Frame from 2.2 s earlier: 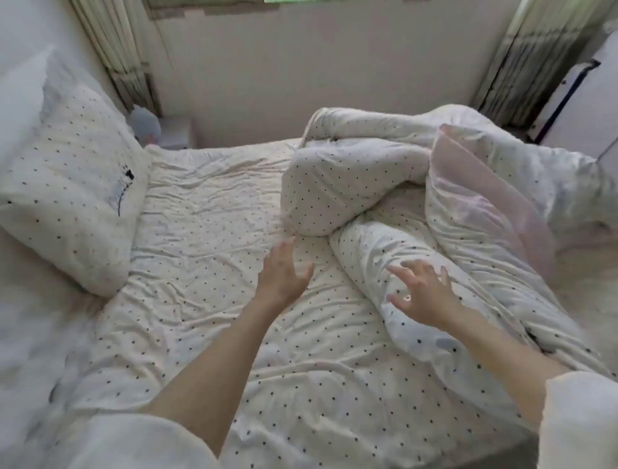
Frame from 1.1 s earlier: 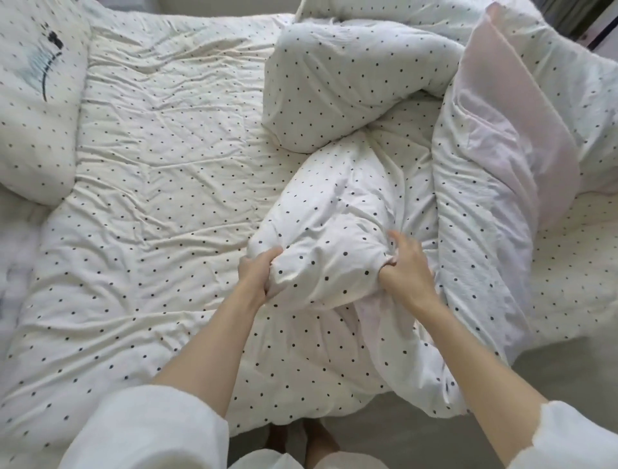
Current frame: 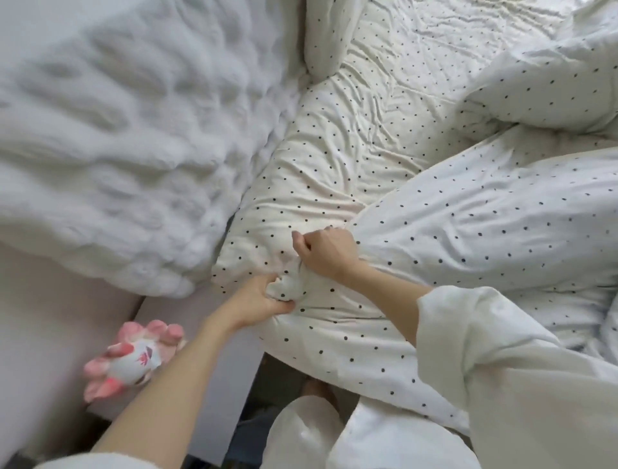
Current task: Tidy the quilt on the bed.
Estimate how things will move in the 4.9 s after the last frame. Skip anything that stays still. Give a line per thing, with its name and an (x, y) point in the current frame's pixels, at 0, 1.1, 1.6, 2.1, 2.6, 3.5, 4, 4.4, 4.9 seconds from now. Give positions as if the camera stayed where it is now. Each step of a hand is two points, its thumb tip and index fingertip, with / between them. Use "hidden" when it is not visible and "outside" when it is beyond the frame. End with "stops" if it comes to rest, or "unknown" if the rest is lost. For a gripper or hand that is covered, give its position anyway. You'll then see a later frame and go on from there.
white polka-dot quilt with pink underside: (502, 213) (479, 238) (496, 216) (508, 183) (465, 130) (474, 147) (472, 104) (481, 115) (492, 162)
left hand: (296, 304)/(296, 291) (322, 274)/(309, 281) (368, 229)/(355, 220) (412, 195)/(397, 203) (333, 188)/(317, 181) (384, 152)/(358, 145) (393, 132)/(384, 114) (397, 162)/(385, 142) (407, 234)/(398, 211)
right hand: (298, 229)/(322, 256) (368, 293)/(369, 271) (411, 215)/(401, 197) (423, 192)/(428, 192) (355, 156)/(347, 143) (425, 125)/(424, 94) (417, 97)/(414, 80) (414, 127)/(408, 113) (434, 238)/(428, 223)

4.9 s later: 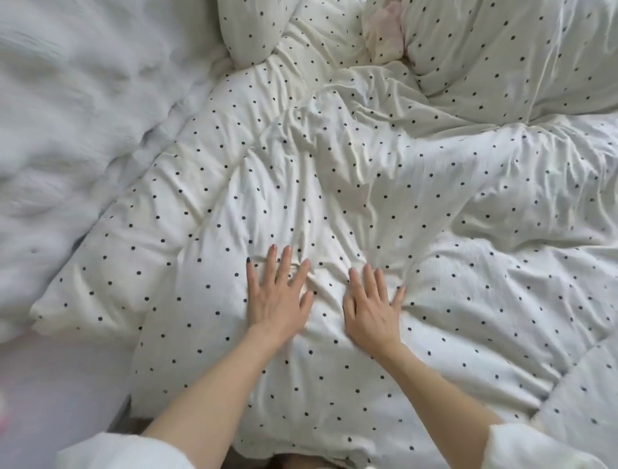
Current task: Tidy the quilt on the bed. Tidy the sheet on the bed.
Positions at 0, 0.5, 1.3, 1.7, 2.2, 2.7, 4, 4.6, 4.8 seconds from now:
white polka-dot quilt with pink underside: (425, 203) (417, 295) (474, 363) (470, 398) (431, 438) (465, 444) outside outside outside
left hand: (312, 286)/(307, 252) (309, 429)/(297, 379) outside outside outside outside outside outside outside
right hand: (349, 295)/(351, 270) (367, 450)/(363, 403) outside outside outside outside outside outside outside

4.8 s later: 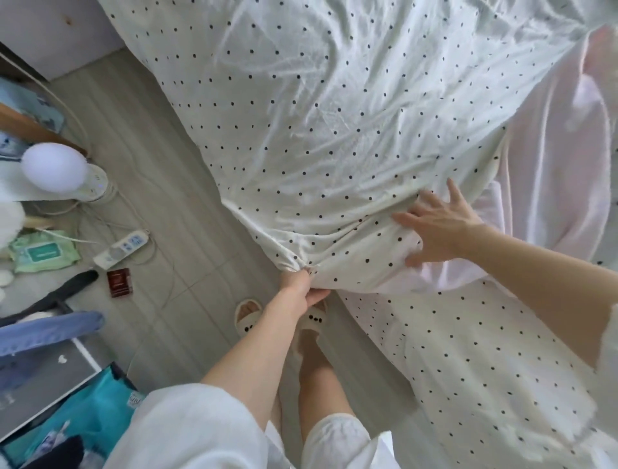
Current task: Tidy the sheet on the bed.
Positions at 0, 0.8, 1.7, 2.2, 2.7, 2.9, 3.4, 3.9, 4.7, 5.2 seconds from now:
white polka-dot quilt with pink underside: (396, 126) (476, 172) outside outside outside outside outside outside (557, 397) (568, 424)
left hand: (313, 268)/(312, 264) (349, 296)/(330, 295) (409, 360)/(398, 351) (584, 403)/(555, 391) (553, 376)/(572, 392) (541, 388)/(540, 387) outside/(609, 394) outside outside (484, 457)/(479, 454)
right hand: (399, 259)/(392, 213) (459, 299)/(448, 260) (599, 389)/(576, 339) outside/(585, 450) outside outside outside outside outside/(472, 466) outside/(527, 468)

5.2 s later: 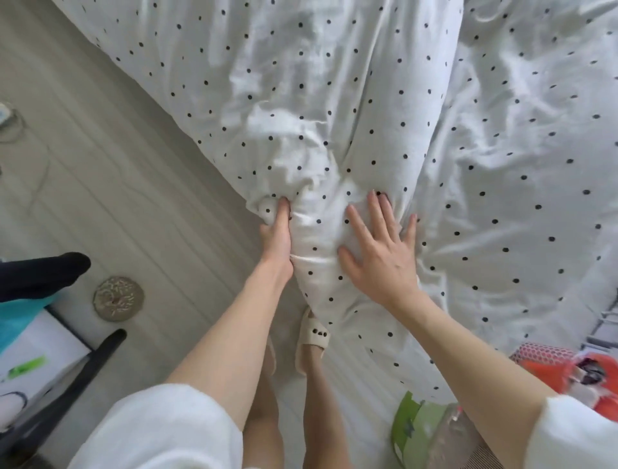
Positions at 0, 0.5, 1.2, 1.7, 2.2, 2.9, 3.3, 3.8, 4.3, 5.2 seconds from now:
white polka-dot quilt with pink underside: (377, 126) (360, 140) (443, 109) (573, 144) (513, 162) (526, 143) (610, 60) outside outside outside
left hand: (292, 193)/(300, 207) (279, 240)/(236, 234) (498, 258)/(474, 211) outside/(562, 180) (552, 316)/(560, 280) (518, 256)/(506, 233) outside outside outside/(596, 37) outside
right hand: (346, 248)/(353, 211) (337, 283)/(323, 269) (605, 256)/(599, 249) outside/(602, 230) (616, 312)/(603, 317) (570, 281)/(549, 256) outside outside outside/(607, 78) outside

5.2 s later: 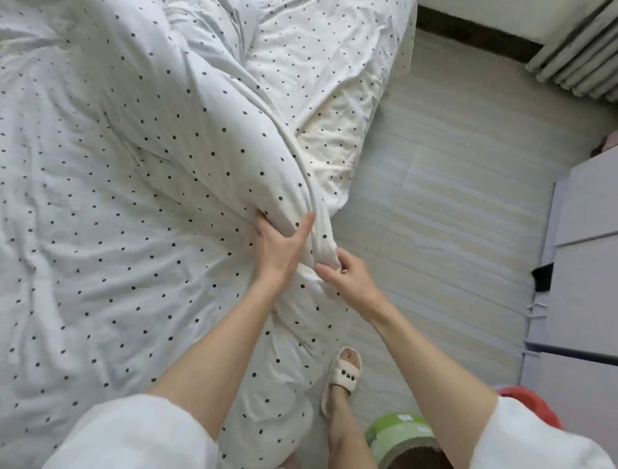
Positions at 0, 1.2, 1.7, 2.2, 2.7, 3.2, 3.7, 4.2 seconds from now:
white polka-dot quilt with pink underside: (174, 184) (125, 189) (169, 230) (190, 268) (207, 324) (233, 316) (228, 320) (240, 302)
left hand: (312, 211)/(264, 208) (271, 193)/(238, 201) (262, 215)/(232, 235) (279, 385)/(270, 352) (317, 427)/(299, 415) (320, 435)/(308, 392) (355, 399)/(364, 395) (348, 360)/(342, 387)
right hand: (315, 265)/(319, 266) (300, 226)/(298, 236) (316, 244)/(314, 254) (314, 251)/(311, 256) (312, 312)/(302, 329) (348, 299)/(347, 303) (371, 299)/(366, 303) (368, 248)/(370, 254)

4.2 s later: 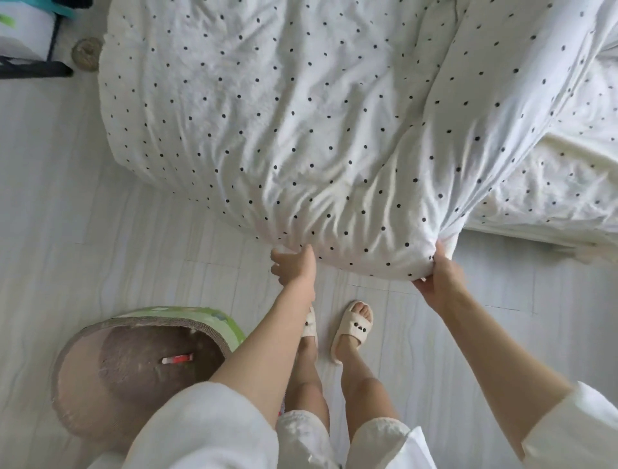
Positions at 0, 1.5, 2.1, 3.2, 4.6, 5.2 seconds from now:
white polka-dot quilt with pink underside: (338, 116) (530, 52) (473, 87) (500, 115) outside outside
left hand: (305, 245)/(275, 250) (504, 189)/(513, 185) (479, 225)/(487, 231) (497, 223)/(483, 216) outside outside
right hand: (427, 236)/(417, 244) (615, 210)/(607, 211) (588, 181)/(585, 183) (609, 221)/(597, 213) outside outside

